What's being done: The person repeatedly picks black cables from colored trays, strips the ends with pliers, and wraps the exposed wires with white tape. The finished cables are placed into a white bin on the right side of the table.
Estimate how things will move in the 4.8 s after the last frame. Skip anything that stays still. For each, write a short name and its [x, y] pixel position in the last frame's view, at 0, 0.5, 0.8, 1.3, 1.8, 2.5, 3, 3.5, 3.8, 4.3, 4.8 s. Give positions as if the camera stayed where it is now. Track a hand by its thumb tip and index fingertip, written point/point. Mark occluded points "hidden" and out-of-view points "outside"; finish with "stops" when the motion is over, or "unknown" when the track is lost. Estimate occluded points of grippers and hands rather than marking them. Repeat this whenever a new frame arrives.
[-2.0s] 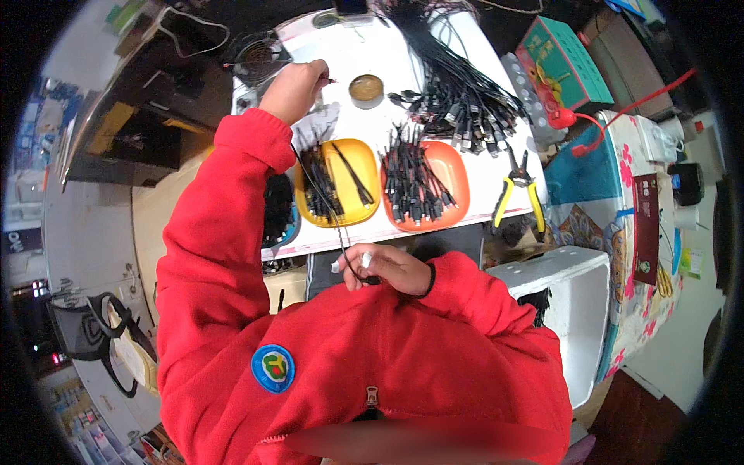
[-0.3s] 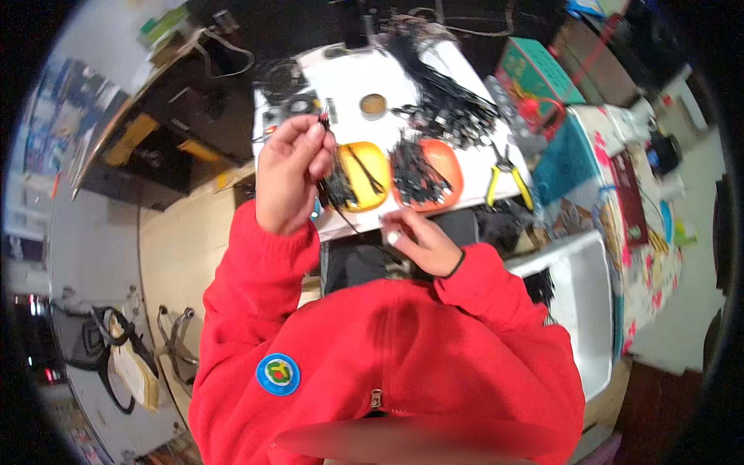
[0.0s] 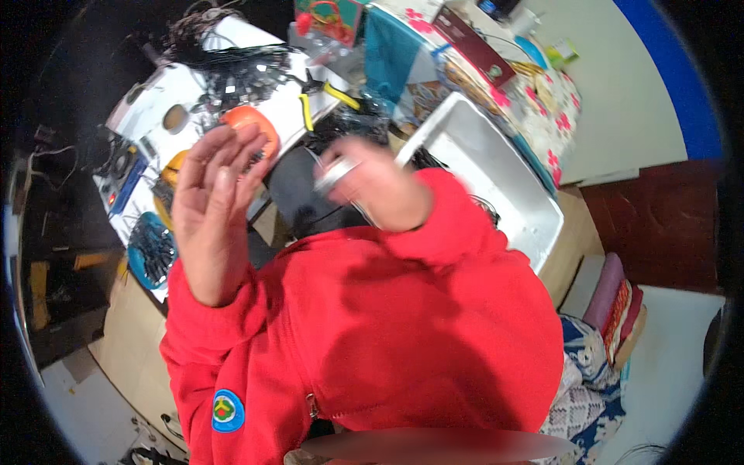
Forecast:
black multi-lead cable assembly: [337, 186] [459, 203] [436, 197] hidden hidden hidden hidden hidden hidden hidden hidden
short black cable: hidden hidden hidden hidden hidden hidden hidden [135, 250] [129, 257] [174, 247] [192, 256]
short black cable: hidden hidden hidden hidden hidden hidden hidden [202, 192] [191, 187] [181, 219] [186, 229]
left hand: [223, 171]/[223, 134] [191, 244]/[190, 230] [190, 259]/[192, 251] [190, 260]/[191, 253] [169, 286]/[169, 277] [170, 288]/[169, 280] [153, 223]/[150, 231] [127, 234]/[128, 235] [115, 244]/[120, 236] [147, 231]/[156, 214] [169, 228]/[182, 217]
right hand: [344, 182]/[332, 169] [468, 196]/[469, 194] [437, 192]/[442, 183] [442, 184]/[442, 175] [460, 200]/[460, 192] [423, 191]/[420, 185] [319, 168]/[316, 166] [183, 181]/[190, 175] [174, 175]/[175, 167] [183, 217]/[182, 213] [198, 225]/[192, 220]

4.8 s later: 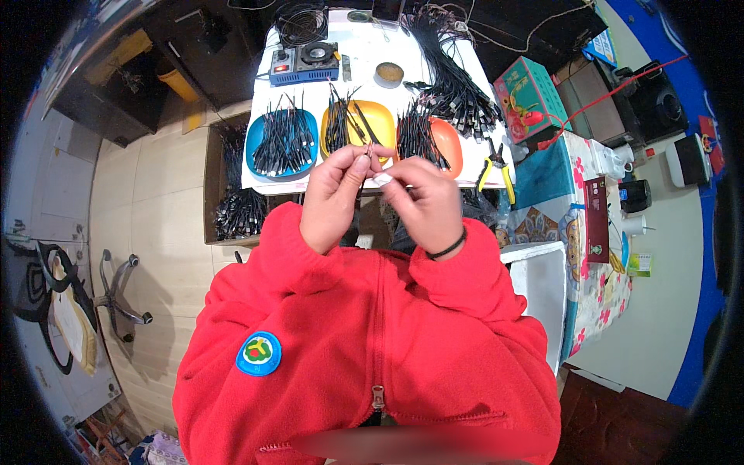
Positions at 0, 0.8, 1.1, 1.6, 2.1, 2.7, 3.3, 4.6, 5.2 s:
short black cable: [359, 195] [370, 199] [374, 194] [379, 192] [369, 172] [389, 183] [399, 189] [374, 161] [396, 143]
short black cable: [375, 172] [382, 178] [385, 183] [384, 188] [373, 166] [390, 183] hidden hidden hidden
short black cable: hidden hidden hidden hidden [423, 156] [398, 176] [407, 180] hidden hidden
long black USB cable: hidden hidden hidden hidden hidden hidden hidden [459, 74] [388, 187]
left hand: [366, 157]/[382, 162] [374, 174]/[388, 182] [376, 182]/[389, 196] [376, 194]/[388, 189] [371, 166]/[380, 168] [392, 149]/[403, 147] [401, 177]/[411, 172] [374, 160]/[383, 167] [407, 103]/[416, 104]
right hand: [387, 181]/[386, 172] [398, 170]/[390, 161] [396, 175]/[388, 170] [395, 173]/[384, 167] [427, 146]/[434, 145] [400, 193]/[403, 188] [419, 170]/[418, 163] [463, 68]/[464, 77] [391, 249]/[398, 244]

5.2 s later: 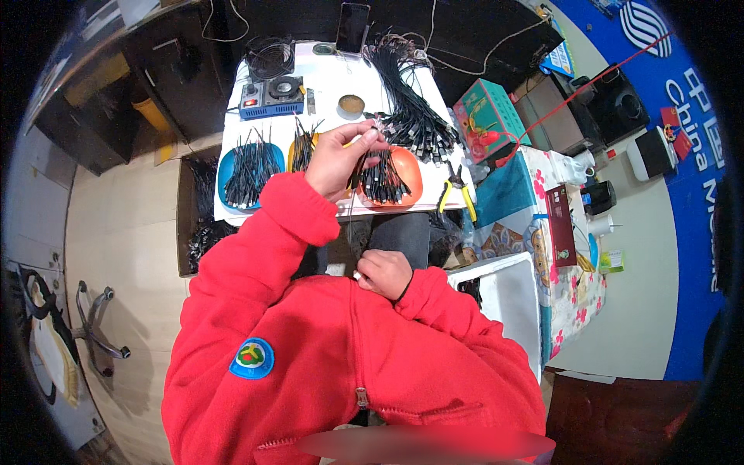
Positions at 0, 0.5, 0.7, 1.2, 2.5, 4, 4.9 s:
short black cable: [358, 172] [345, 217] [338, 178] [357, 275] [377, 249] [379, 266] [376, 281]
long black USB cable: [352, 215] [338, 246] [347, 204] [382, 242] [380, 250] [380, 266] [376, 281]
left hand: [367, 134]/[376, 134] [357, 181]/[367, 184] [353, 147]/[364, 150] [355, 260]/[361, 274] [374, 256]/[384, 255] [376, 270]/[381, 273] [372, 282]/[375, 290]
right hand: [359, 274]/[366, 269] [346, 297]/[354, 291] [352, 275]/[358, 269] [396, 231]/[389, 221] [393, 253]/[393, 243] [385, 258]/[387, 238] [403, 284]/[396, 271]

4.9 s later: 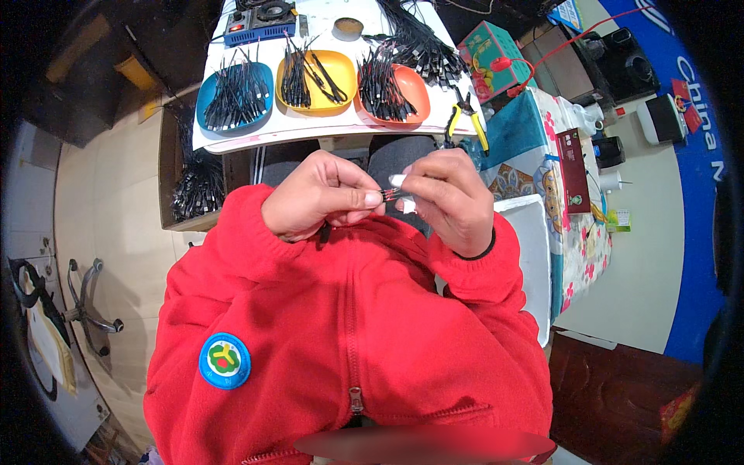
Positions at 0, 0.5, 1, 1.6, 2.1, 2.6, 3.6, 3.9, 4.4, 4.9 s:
short black cable: [384, 196] [388, 190] [381, 196] [386, 199] [378, 215] [370, 208] [375, 218] [381, 222] [374, 214] [374, 164]
long black USB cable: [384, 196] [388, 190] [381, 196] [386, 199] [378, 215] [353, 230] [375, 218] [381, 222] [360, 229] [374, 164]
left hand: [379, 195]/[382, 208] [377, 201]/[379, 196] [379, 202]/[379, 195] [381, 208]/[384, 206] [374, 213]/[382, 216] [364, 206]/[371, 207] [369, 220]/[376, 217] [372, 222]/[378, 214] [366, 210]/[380, 209] [365, 169]/[376, 163]
right hand: [415, 203]/[409, 181] [400, 196]/[401, 186] [408, 198]/[406, 184] [411, 202]/[410, 189] [398, 218]/[400, 202] [426, 185]/[432, 164] [404, 224]/[406, 211] [396, 224]/[387, 220] [392, 217]/[396, 207] [395, 167]/[395, 151]

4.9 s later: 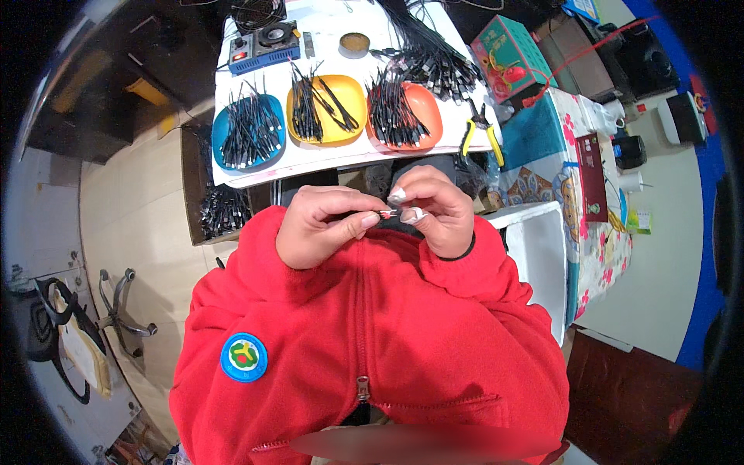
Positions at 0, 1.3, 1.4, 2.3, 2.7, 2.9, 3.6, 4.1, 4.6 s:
short black cable: [381, 214] [383, 117] [386, 103] hidden hidden hidden hidden hidden hidden
long black USB cable: [381, 214] [368, 155] [367, 153] [319, 137] [319, 139] [310, 137] [273, 148] [275, 147] [287, 143]
left hand: [373, 219]/[384, 211] [374, 120]/[382, 114] [372, 104]/[379, 99] [345, 44]/[352, 43] [346, 46]/[354, 46] [332, 34]/[336, 32] [257, 39]/[256, 37] [256, 38]/[257, 39] [268, 22]/[267, 21]
right hand: [401, 217]/[401, 200] [368, 165]/[352, 135] [355, 168]/[337, 138] [331, 188]/[309, 185] [332, 192]/[310, 181] [329, 204]/[307, 193] [296, 211]/[276, 195] [299, 206]/[279, 189] [316, 208]/[299, 194]

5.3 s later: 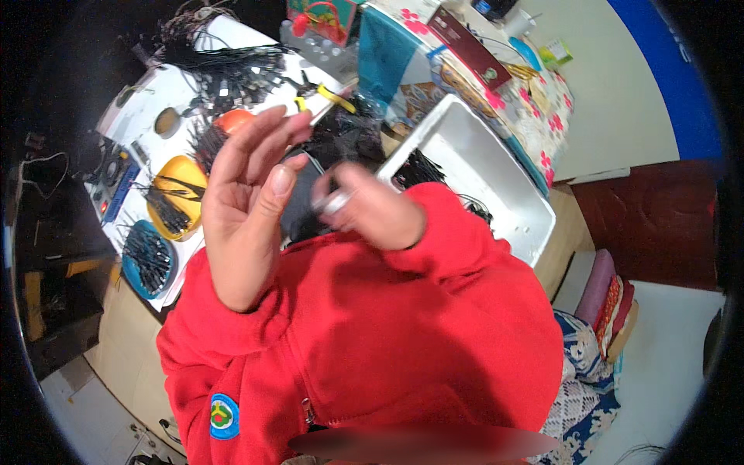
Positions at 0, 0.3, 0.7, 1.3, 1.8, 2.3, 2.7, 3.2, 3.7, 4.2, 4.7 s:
long black USB cable: [323, 180] [513, 177] [437, 198] hidden hidden hidden hidden hidden hidden hidden hidden
short black cable: hidden hidden hidden [150, 253] [124, 261] [165, 244] [186, 250] [197, 235] [200, 228] [202, 231] [202, 238]
short black cable: hidden hidden hidden hidden [186, 190] [187, 222] [189, 226] [194, 219] [200, 221] [202, 224] [204, 232]
left hand: [283, 168]/[273, 123] [235, 195]/[232, 166] [179, 270]/[177, 262] [142, 233]/[141, 245] [114, 246]/[112, 248] [149, 229]/[155, 220] [164, 223]/[169, 211] [188, 226]/[193, 220] [195, 226]/[200, 219] [196, 230]/[199, 223] [198, 242]/[203, 233]
right hand: [319, 207]/[317, 194] [519, 177]/[513, 169] [428, 198]/[439, 196] [183, 199]/[187, 192] [182, 183]/[187, 175] [203, 234]/[206, 226] [215, 242]/[218, 231] [200, 209]/[189, 198] [201, 211]/[200, 205] [204, 216]/[197, 208] [203, 222]/[196, 213]

